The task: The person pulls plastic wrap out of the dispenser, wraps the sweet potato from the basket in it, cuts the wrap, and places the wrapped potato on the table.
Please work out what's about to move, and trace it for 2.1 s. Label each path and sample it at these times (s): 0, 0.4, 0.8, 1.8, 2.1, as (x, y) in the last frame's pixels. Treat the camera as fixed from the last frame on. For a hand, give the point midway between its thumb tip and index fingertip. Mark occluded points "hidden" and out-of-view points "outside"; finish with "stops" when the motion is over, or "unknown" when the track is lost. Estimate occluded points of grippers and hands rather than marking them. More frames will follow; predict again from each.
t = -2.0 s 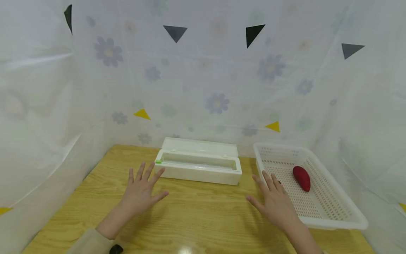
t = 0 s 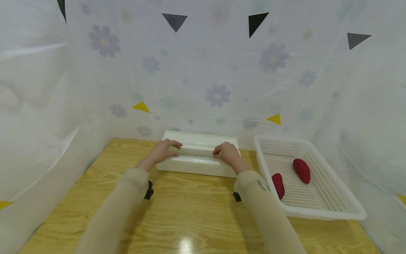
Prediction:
left hand: (182, 150) (193, 153) (197, 154) (175, 150) (175, 150)
right hand: (215, 156) (216, 153) (216, 153) (218, 153) (224, 157)

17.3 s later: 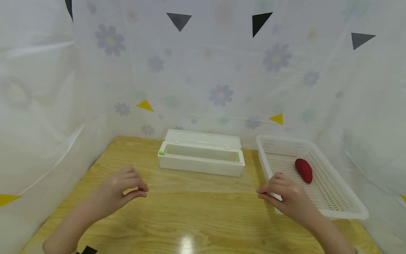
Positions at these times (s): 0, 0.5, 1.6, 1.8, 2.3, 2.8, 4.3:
clear plastic wrap: hidden (201, 186) (200, 194) stops

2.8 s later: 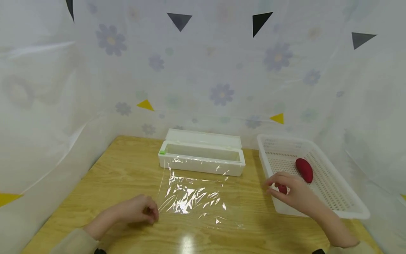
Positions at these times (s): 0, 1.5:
right hand: (268, 191) (280, 177)

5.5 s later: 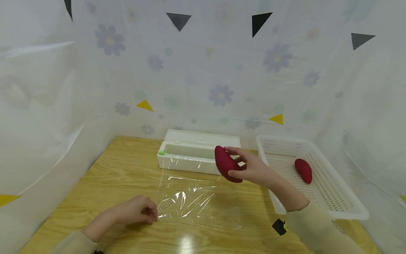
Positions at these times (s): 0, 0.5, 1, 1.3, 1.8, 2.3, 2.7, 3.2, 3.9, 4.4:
red sweet potato: (227, 164) (210, 179) (201, 190) (199, 193) (198, 199) stops
right hand: (228, 162) (210, 176) (201, 188) (200, 192) (198, 197) (203, 194) (215, 197) (227, 211) (235, 233) (237, 230)

